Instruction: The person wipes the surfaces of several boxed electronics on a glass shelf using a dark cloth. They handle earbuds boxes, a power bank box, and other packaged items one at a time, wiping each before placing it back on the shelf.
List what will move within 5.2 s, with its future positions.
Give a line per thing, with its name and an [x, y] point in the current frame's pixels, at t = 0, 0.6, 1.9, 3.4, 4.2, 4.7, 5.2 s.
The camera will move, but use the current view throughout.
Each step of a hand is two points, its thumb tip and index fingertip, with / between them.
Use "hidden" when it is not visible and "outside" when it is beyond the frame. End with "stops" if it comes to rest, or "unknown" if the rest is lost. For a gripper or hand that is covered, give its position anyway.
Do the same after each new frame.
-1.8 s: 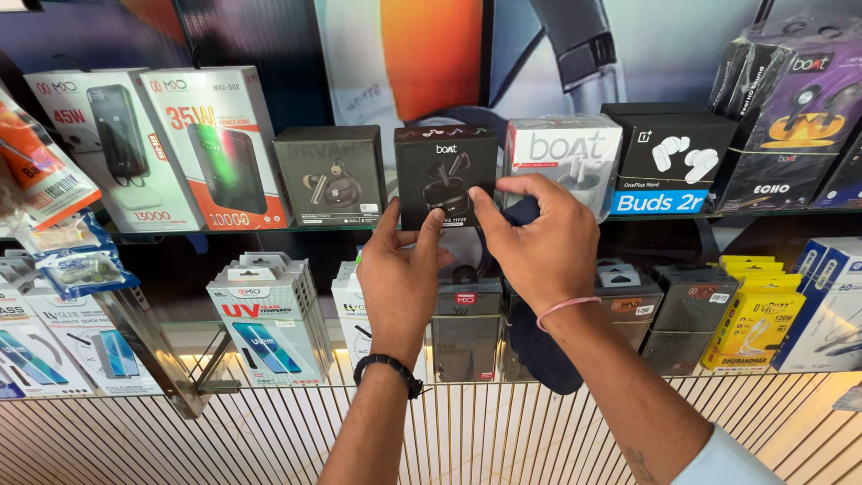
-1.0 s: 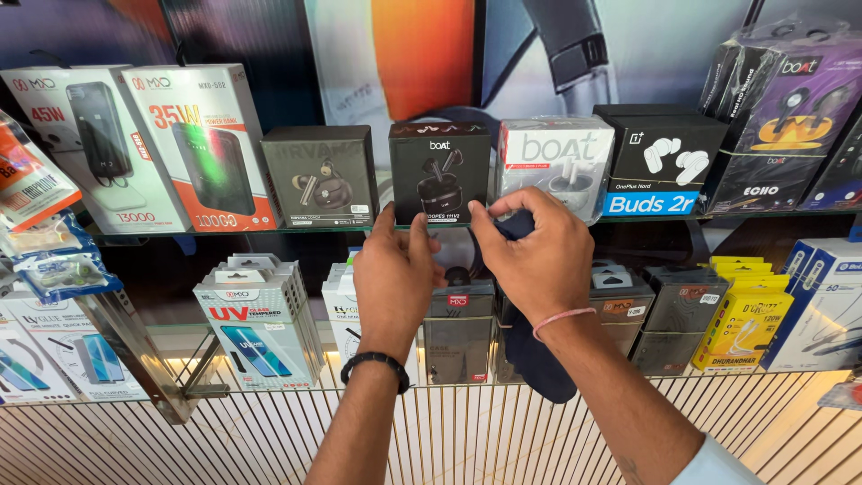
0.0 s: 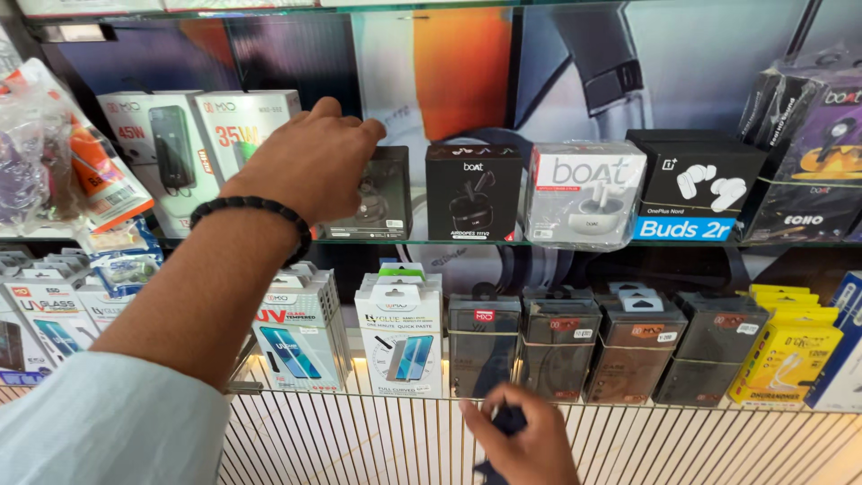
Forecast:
dark grey Nirvana earbuds box: [372, 197] [371, 233] [342, 305] [315, 306] [266, 305] [321, 336] [347, 379]
dark navy cloth: [501, 431] [535, 446] [519, 387] [427, 474] outside outside outside
left hand: [343, 187]/[370, 138] [365, 242]/[360, 174] [337, 345]/[311, 274] [231, 300]/[289, 291] [152, 274]/[283, 276] [227, 340]/[296, 317] [313, 362]/[347, 337]
right hand: [473, 418]/[490, 429] [499, 390]/[520, 394] [367, 139]/[422, 153] [316, 227]/[372, 239] [422, 262]/[392, 290] [346, 300]/[352, 324] [473, 222]/[431, 259]

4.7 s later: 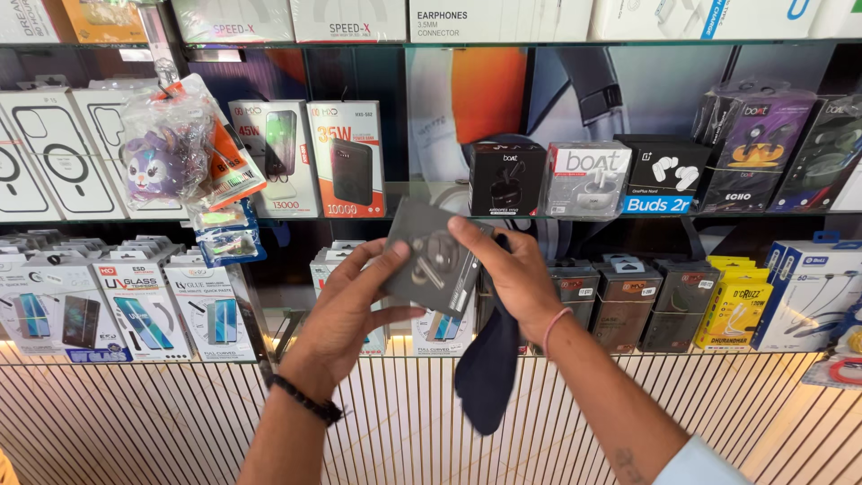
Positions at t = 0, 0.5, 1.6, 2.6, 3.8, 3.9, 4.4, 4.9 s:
dark grey Nirvana earbuds box: [432, 257] [453, 283] [470, 283] [442, 258] [418, 216] [410, 211] [406, 219] [408, 231]
dark navy cloth: [489, 361] [481, 375] [517, 370] [465, 357] [499, 267] [507, 272] [487, 281] [489, 321]
left hand: [398, 245]/[411, 248] [447, 260]/[449, 258] [461, 283]/[457, 272] [417, 262]/[442, 251] [392, 213]/[411, 212] [383, 211]/[409, 211] [395, 225]/[406, 207] [406, 243]/[398, 219]
right hand: [460, 226]/[449, 252] [528, 182]/[495, 211] [551, 183]/[516, 221] [469, 323]/[457, 297] [491, 205]/[480, 180] [501, 212]/[489, 191] [509, 230]/[508, 224] [491, 253]/[469, 274]

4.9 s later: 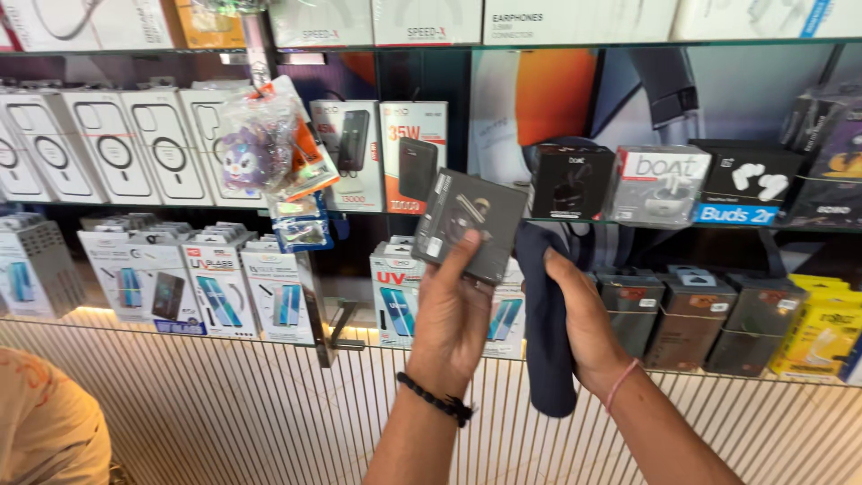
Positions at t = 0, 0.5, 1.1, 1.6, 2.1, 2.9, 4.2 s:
dark grey Nirvana earbuds box: [471, 225] [482, 224] [476, 182] [482, 176] [483, 176] [481, 174] [482, 165]
dark navy cloth: [545, 321] [556, 282] [526, 183] [510, 160] [505, 161] [507, 161] [471, 157]
left hand: [469, 236]/[462, 214] [454, 247]/[471, 249] [479, 215]/[488, 224] [487, 209]/[493, 228] [488, 213]/[495, 228] [488, 213]/[493, 228] [385, 236]/[402, 261]
right hand: [552, 253]/[527, 273] [526, 250]/[523, 242] [507, 183]/[520, 156] [508, 176]/[512, 151] [512, 177]/[507, 152] [520, 179]/[508, 150] [430, 138]/[457, 101]

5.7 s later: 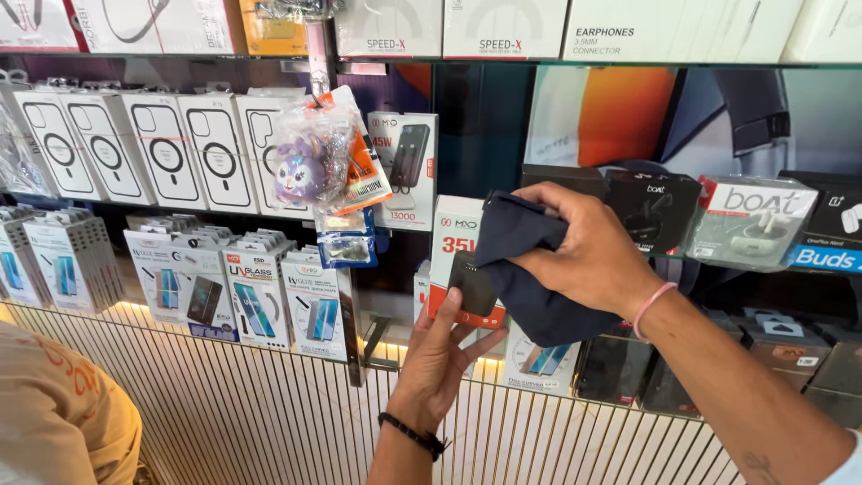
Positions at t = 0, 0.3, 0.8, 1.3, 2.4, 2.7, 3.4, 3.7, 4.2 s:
white and red 35W power bank box: [469, 264] [476, 273] [500, 302] [484, 298] [488, 293] [504, 282] [486, 322] [499, 314] [488, 284]
dark navy cloth: [532, 269] [541, 278] [543, 255] [595, 249] [563, 334] [555, 339] [565, 339] [508, 286] [487, 318]
left hand: [457, 291]/[469, 282] [491, 302]/[459, 275] [527, 323]/[511, 289] [505, 319]/[489, 291] [494, 305]/[503, 303] [513, 307]/[483, 301] [449, 299]/[509, 289] [457, 289]/[516, 286] [440, 278]/[499, 281]
right hand: [505, 252]/[504, 208] [512, 257]/[512, 222] [515, 200]/[560, 171] [584, 196]/[584, 191] [519, 341]/[533, 328] [529, 361]/[559, 339] [566, 306]/[568, 292] [508, 292]/[532, 265] [490, 321]/[499, 285]

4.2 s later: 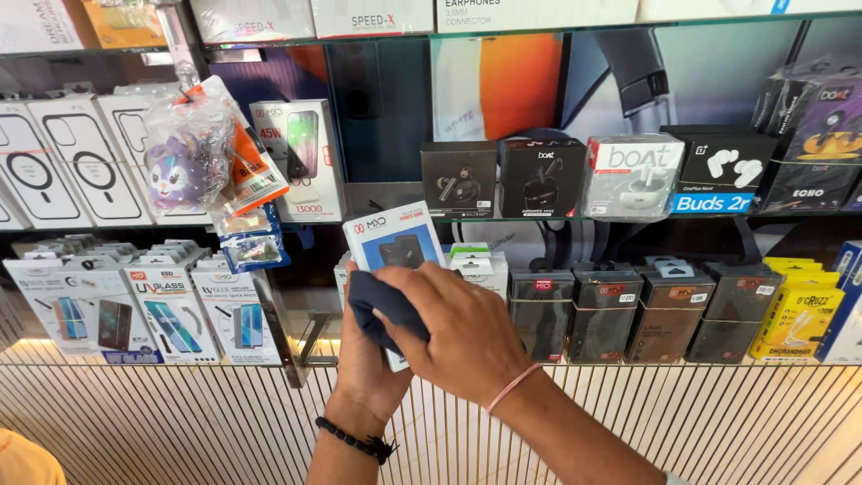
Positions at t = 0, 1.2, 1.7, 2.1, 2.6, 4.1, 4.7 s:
white and red 35W power bank box: [397, 269] [426, 293] [418, 313] [386, 297] [397, 335] [438, 307] [427, 277]
dark navy cloth: [384, 307] [485, 328] [453, 255] [436, 365] [484, 389] [476, 277] [475, 262]
left hand: [341, 271]/[407, 265] [375, 281]/[422, 295] [381, 289]/[430, 299] [357, 290]/[409, 300] [396, 331]/[442, 339] [419, 316]/[436, 304] [406, 287]/[424, 278]
right hand: [388, 310]/[393, 271] [435, 321]/[460, 278] [448, 257]/[458, 224] [435, 373]/[437, 341] [459, 309]/[452, 325] [448, 238]/[467, 215] [453, 209]/[471, 192]

